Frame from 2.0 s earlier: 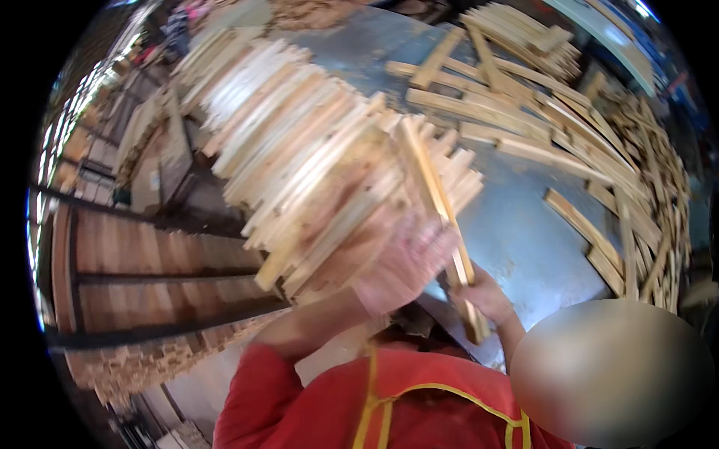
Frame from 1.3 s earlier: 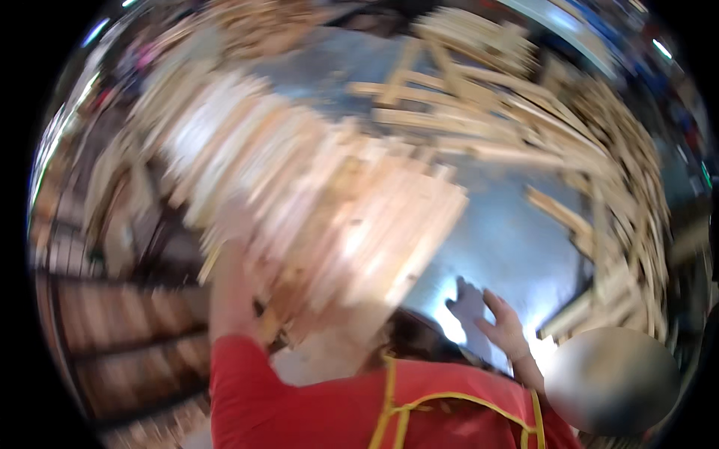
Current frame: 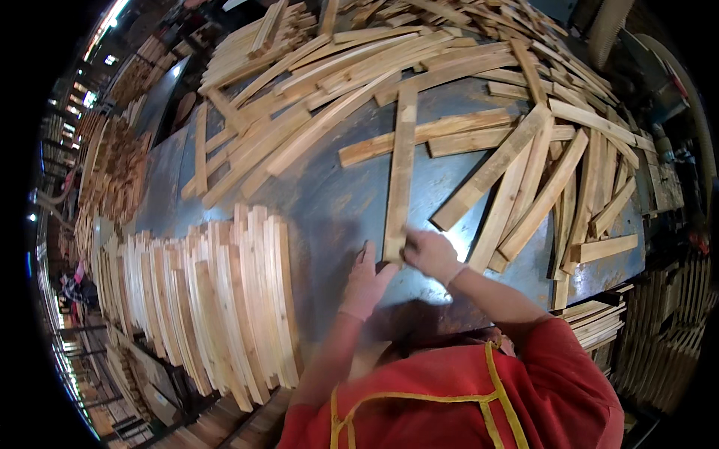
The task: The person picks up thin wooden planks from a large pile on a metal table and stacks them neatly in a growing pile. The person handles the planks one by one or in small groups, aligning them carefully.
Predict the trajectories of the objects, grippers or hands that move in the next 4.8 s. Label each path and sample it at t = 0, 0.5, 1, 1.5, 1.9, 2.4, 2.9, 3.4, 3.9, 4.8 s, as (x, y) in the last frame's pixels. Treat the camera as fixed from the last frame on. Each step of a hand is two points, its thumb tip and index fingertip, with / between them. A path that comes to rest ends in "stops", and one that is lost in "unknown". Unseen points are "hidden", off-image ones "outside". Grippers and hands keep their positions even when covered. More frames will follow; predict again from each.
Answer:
tan wooden plank: (401, 171) (325, 264) (290, 287) hidden hidden hidden hidden hidden hidden hidden
light brown wooden plank: (544, 193) (544, 193) (549, 205) (486, 239) (470, 258) (470, 258) (470, 258) (460, 235) (321, 279) (300, 281)
knotted wooden plank: (601, 123) (601, 123) (601, 123) (601, 123) (473, 113) (406, 250) (296, 297) hidden hidden hidden
tan wooden plank: hidden hidden (539, 201) (539, 201) (539, 201) (539, 201) (539, 201) (539, 201) (488, 223) (310, 276)
pale wooden plank: hidden hidden hidden (657, 156) (657, 156) (657, 156) (508, 140) (425, 176) stops
left hand: (395, 267)/(371, 245) (344, 297)/(320, 282) (327, 318)/(302, 293) (432, 296)/(414, 255) (415, 326)/(400, 295) (320, 355)/(298, 345) (368, 345)/(348, 320) (415, 298)/(402, 269) (326, 342)/(310, 326) (320, 340)/(308, 324)
right hand: (407, 252)/(407, 233) (346, 346)/(348, 328) (533, 199)/(541, 200) (444, 298)/(438, 284) (480, 166)/(489, 137) (409, 295)/(405, 279) (513, 109)/(518, 98) (443, 250)/(443, 241) (486, 226)/(483, 217) (428, 163)/(425, 129)

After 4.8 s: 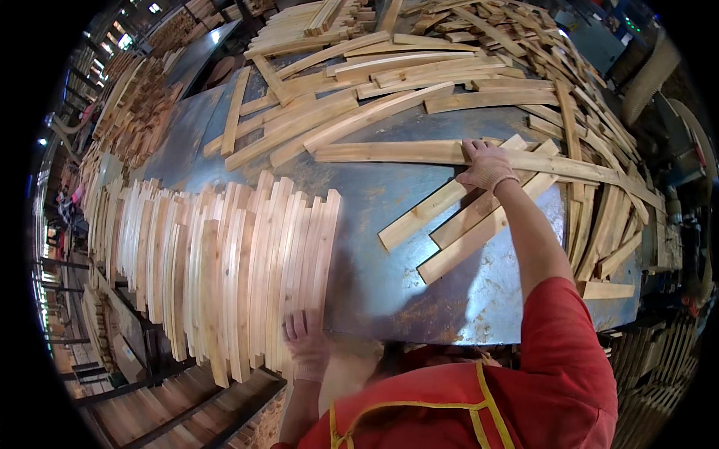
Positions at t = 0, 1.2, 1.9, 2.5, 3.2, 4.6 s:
pale wooden plank: (449, 194) (449, 237) (372, 254) (324, 274) hidden hidden
darker brown wooden plank: (483, 208) (483, 208) (483, 208) (483, 208) (483, 208) (389, 260)
cream wooden plank: (485, 230) (485, 230) (485, 230) (492, 245) (397, 232) (355, 273)
tan wooden plank: (410, 152) (521, 211) (386, 258) (340, 271) hidden hidden
yellowish brown wooden plank: hidden hidden hidden hidden (528, 185) (486, 151)
left hand: (318, 328)/(310, 309) (395, 310)/(386, 277) (359, 351)/(350, 326) (402, 340)/(389, 303) (404, 302)/(386, 269) (397, 327)/(379, 297)
right hand: (461, 176)/(465, 144) (544, 199)/(554, 203) (372, 275)/(388, 254) (496, 240)/(504, 230) (527, 195)/(524, 165) (499, 210)/(512, 188)

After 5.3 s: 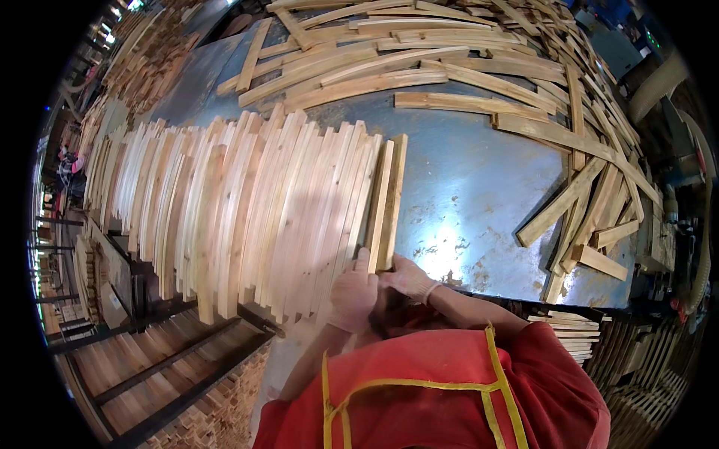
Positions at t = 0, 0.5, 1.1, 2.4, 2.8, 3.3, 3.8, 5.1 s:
darker brown wooden plank: (380, 208) (367, 198) hidden hidden hidden hidden hidden hidden
yellowish brown wooden plank: (393, 202) (378, 198) (352, 183) hidden hidden hidden hidden hidden
yellowish wooden plank: (559, 202) (559, 202) (465, 221) hidden hidden hidden hidden hidden
tan wooden plank: hidden (490, 117) (490, 117) (535, 178) (477, 195) (440, 211) (377, 198) hidden
yellowish wooden plank: (602, 264) (602, 264) (602, 264) (602, 264) (593, 273) (514, 224) (392, 193) hidden
left hand: (373, 276)/(360, 253) (372, 278)/(358, 246) (331, 267)/(321, 242) (374, 251)/(363, 218) (449, 261)/(438, 221) (415, 290)/(414, 261) (389, 269)/(375, 237) (417, 288)/(399, 255)
right hand: (376, 276)/(381, 263) (482, 201)/(488, 194) (455, 231)/(451, 226) (535, 199)/(543, 187) (601, 264)/(597, 270) (505, 243)/(504, 235) (450, 206)/(450, 190) (435, 206)/(436, 206)

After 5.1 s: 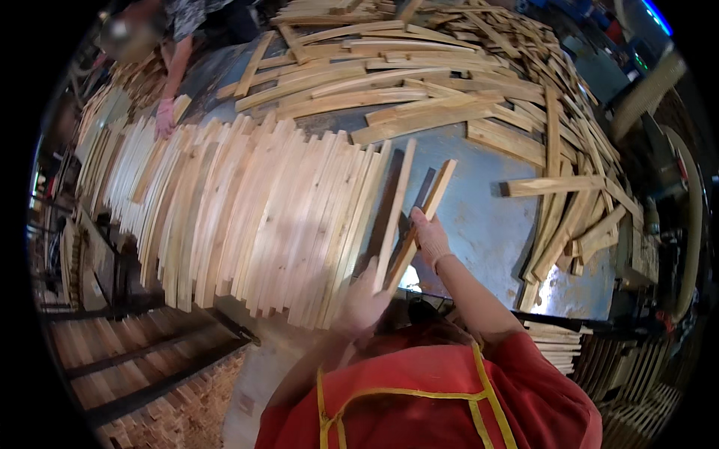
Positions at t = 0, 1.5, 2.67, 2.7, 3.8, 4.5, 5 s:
tan wooden plank: (553, 185) (470, 214) hidden hidden hidden hidden hidden
light brown wooden plank: hidden (471, 177) (378, 230) (378, 230) hidden hidden hidden
tan wooden plank: hidden hidden (524, 214) (515, 219) (406, 223) (405, 225) hidden
long pale wooden plank: hidden (627, 183) (627, 183) (627, 183) (627, 183) (491, 198) (399, 267)
left hand: (388, 288)/(373, 257) (421, 289)/(411, 282) (371, 289)/(369, 257) (380, 290)/(378, 257) (400, 298)/(388, 267) (393, 302)/(389, 278) (362, 348)/(368, 344)
right hand: (408, 212)/(411, 215) (488, 201)/(494, 184) (506, 231)/(500, 220) (500, 232)/(496, 220) (448, 225)/(448, 214) (486, 164)/(485, 173) (408, 255)/(412, 235)

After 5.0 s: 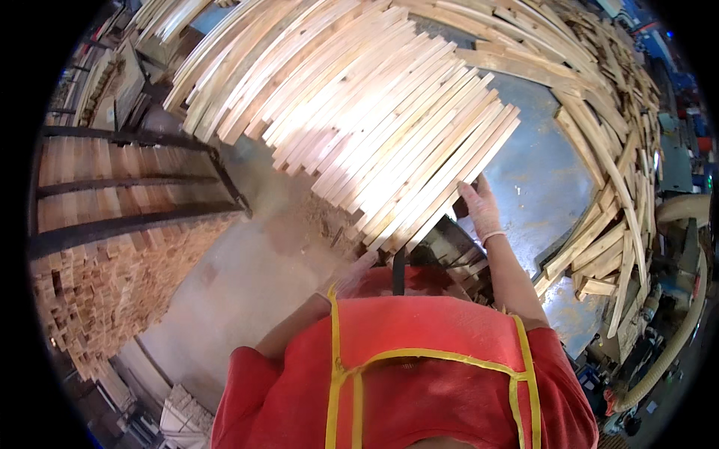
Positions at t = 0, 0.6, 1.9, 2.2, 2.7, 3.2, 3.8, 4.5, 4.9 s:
bundle of pale wooden planks: (438, 171) (444, 159) (462, 168) (466, 151) (595, 19) (362, 98) hidden hidden hidden
knotted wooden plank: hidden hidden hidden hidden hidden hidden (418, 84) (379, 51) (318, 12)
left hand: (369, 253)/(375, 253) (432, 203)/(423, 167) (397, 232)/(388, 234) (451, 155)/(423, 137) (522, 17)/outside (300, 98)/(307, 87) (380, 145)/(384, 126) (337, 129)/(348, 114) (284, 60)/(289, 38)
right hand: (461, 182)/(469, 169) (460, 182)/(459, 168) (485, 171)/(495, 157) (479, 171)/(487, 166) (575, 70)/(577, 57) (396, 130)/(403, 110) (399, 119)/(396, 109) (343, 73)/(345, 84) (279, 37)/(303, 40)

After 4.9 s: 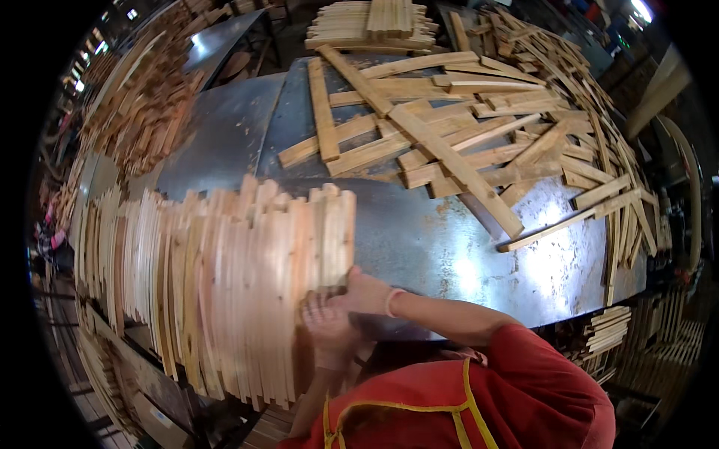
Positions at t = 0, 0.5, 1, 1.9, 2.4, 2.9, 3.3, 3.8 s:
knotted wooden plank: (339, 241) (337, 271) hidden hidden hidden hidden hidden hidden
tan wooden plank: (455, 168) (434, 173) (396, 217) hidden hidden hidden hidden hidden
brown wooden plank: hidden (509, 178) (489, 195) (352, 268) hidden hidden hidden hidden
narrow wooden plank: (553, 229) (553, 229) (553, 229) (553, 229) (579, 227) (503, 278) (446, 333) (429, 299)
yellowish brown wooden plank: hidden hidden hidden (565, 196) (534, 215) (452, 240) (416, 274) (385, 269)
left hand: (354, 315)/(337, 292) (388, 297)/(359, 270) (389, 301)/(370, 280) (358, 340)/(337, 321) (465, 318)/(452, 302) (429, 356)/(408, 331) (411, 380)/(397, 348) (383, 361)/(348, 345)
right hand: (337, 304)/(350, 282) (456, 246)/(459, 224) (481, 202)/(471, 185) (536, 218)/(547, 202) (540, 205)/(536, 201) (431, 309)/(424, 296) (409, 338)/(403, 326) (393, 340)/(394, 322)

